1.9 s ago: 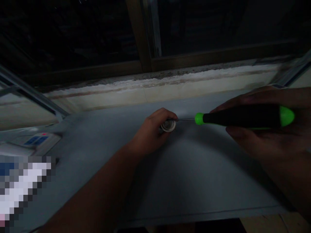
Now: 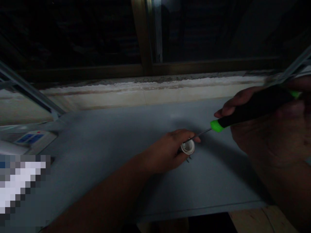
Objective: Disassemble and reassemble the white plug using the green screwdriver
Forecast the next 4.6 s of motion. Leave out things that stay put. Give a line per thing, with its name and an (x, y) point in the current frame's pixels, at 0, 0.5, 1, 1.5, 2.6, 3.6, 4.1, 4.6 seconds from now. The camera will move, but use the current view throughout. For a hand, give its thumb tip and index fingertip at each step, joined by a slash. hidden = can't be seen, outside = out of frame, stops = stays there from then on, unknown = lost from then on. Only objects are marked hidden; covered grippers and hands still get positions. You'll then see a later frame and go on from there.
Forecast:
green and black screwdriver: (243, 113) (215, 96) (212, 101) (214, 102) (218, 107) (215, 102) (223, 107) (243, 121)
white round plug socket: (187, 147) (184, 143) (181, 142) (184, 143) (183, 143) stops
left hand: (190, 153)/(200, 145) (194, 149)/(195, 138) (191, 150)/(193, 134) (192, 151)/(194, 139) (191, 154)/(191, 140) (188, 152)/(191, 141) (189, 151)/(190, 143) (191, 147)/(186, 141)
right hand: (296, 100)/(303, 90) (267, 42)/(245, 49) (260, 44)/(239, 62) (255, 54)/(231, 66) (281, 52)/(239, 77) (266, 55)/(226, 74) outside/(234, 75) unknown

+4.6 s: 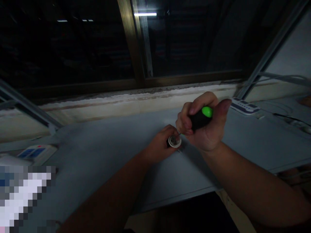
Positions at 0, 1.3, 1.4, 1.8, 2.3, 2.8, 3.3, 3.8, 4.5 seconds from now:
green and black screwdriver: (198, 120) (186, 129) (187, 131) (188, 132) (189, 132) (187, 132) (177, 128) (173, 129) (179, 119)
left hand: (182, 146)/(178, 141) (180, 149)/(180, 143) (180, 149)/(181, 144) (183, 148)/(182, 143) (181, 148)/(181, 143) (182, 148)/(182, 142) (182, 149)/(179, 147) (183, 149)/(184, 134) (182, 150)/(181, 142)
right hand: (235, 94)/(196, 114) (206, 117)/(181, 128) (203, 122)/(178, 131) (205, 122)/(180, 132) (207, 123)/(180, 133) (200, 129)/(177, 135) (185, 115)/(171, 122) (178, 123)/(173, 120) (188, 100)/(171, 110)

